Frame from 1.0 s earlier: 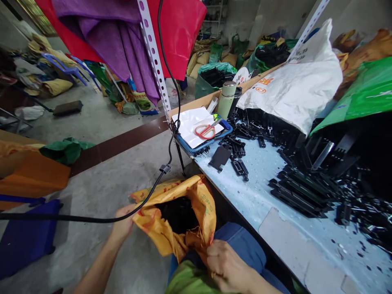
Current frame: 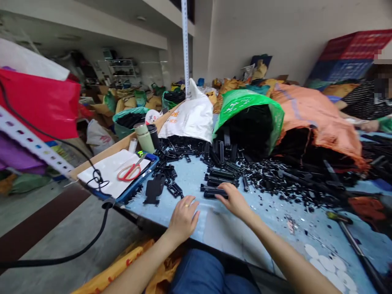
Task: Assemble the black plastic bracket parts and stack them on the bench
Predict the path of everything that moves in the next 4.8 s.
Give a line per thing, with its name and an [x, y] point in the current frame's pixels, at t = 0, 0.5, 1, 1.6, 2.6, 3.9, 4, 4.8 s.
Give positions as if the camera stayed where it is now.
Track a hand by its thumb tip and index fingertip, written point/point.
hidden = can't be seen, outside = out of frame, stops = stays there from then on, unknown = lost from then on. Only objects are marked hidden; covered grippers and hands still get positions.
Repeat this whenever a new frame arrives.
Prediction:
black plastic channel bracket: hidden hidden hidden [253, 230] [239, 232] [225, 225] [226, 225] [250, 226]
short black plastic link arm: hidden hidden hidden [239, 214] [229, 220] hidden hidden [242, 235]
flat black plastic strip: hidden hidden hidden hidden hidden [266, 244] [264, 244] [286, 252]
left hand: [199, 213]/[201, 203] [229, 182]/[229, 170] [181, 150]/[184, 148] [239, 216]/[240, 208] [233, 221]/[235, 206] [256, 250]/[248, 232] [258, 253]/[249, 233] [262, 193]/[260, 193]
right hand: [218, 197]/[217, 191] [224, 152]/[226, 153] [228, 159]/[229, 153] [252, 218]/[245, 207] [264, 200]/[260, 189] [262, 248]/[265, 245] [263, 249]/[267, 244] [300, 200]/[299, 198]

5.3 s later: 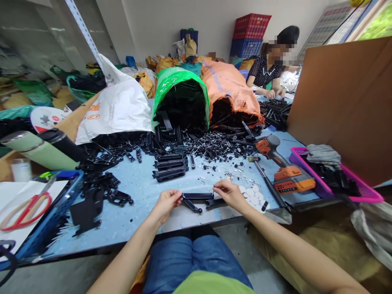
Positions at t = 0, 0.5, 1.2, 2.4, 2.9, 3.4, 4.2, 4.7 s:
black plastic channel bracket: [198, 196] [196, 196] [198, 195] hidden hidden [178, 205] [194, 202] [190, 203]
right hand: [215, 189]/[214, 189] [214, 196]/[208, 194] [216, 206]/[212, 191] [187, 207]/[182, 193] unknown

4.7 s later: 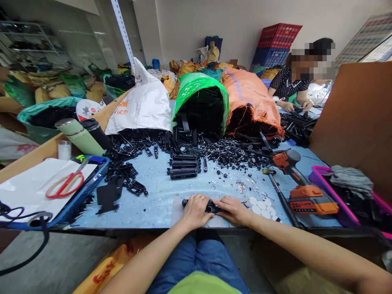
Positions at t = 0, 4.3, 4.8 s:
black plastic channel bracket: [199, 204] hidden [179, 183]

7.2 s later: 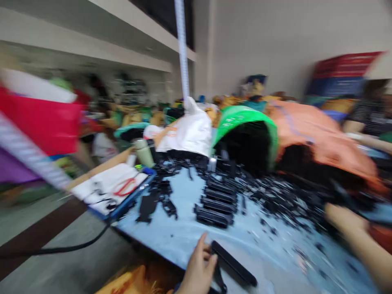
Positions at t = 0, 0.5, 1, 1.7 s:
short black plastic link arm: [219, 279] [232, 274] [244, 269] hidden
flat black plastic strip: hidden hidden [288, 281] [274, 291]
left hand: [213, 253]/[205, 233] [154, 246]/[158, 230] [238, 274]/[239, 272] outside/[253, 269]

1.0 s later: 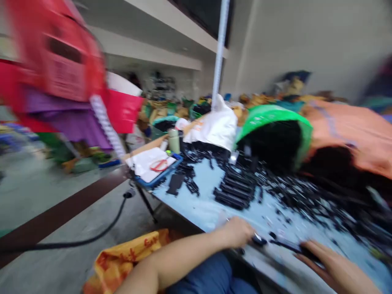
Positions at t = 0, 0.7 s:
flat black plastic strip: [297, 250] [282, 257]
left hand: [251, 241]/[252, 241] [272, 258]/[265, 240]
right hand: [297, 254]/[298, 251] [283, 259]/[288, 261]

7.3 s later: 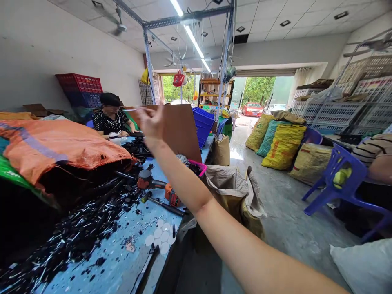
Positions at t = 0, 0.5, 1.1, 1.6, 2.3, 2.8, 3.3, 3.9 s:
flat black plastic strip: [146, 268] [146, 268] [146, 268] [146, 268] [146, 268] [146, 268] outside outside

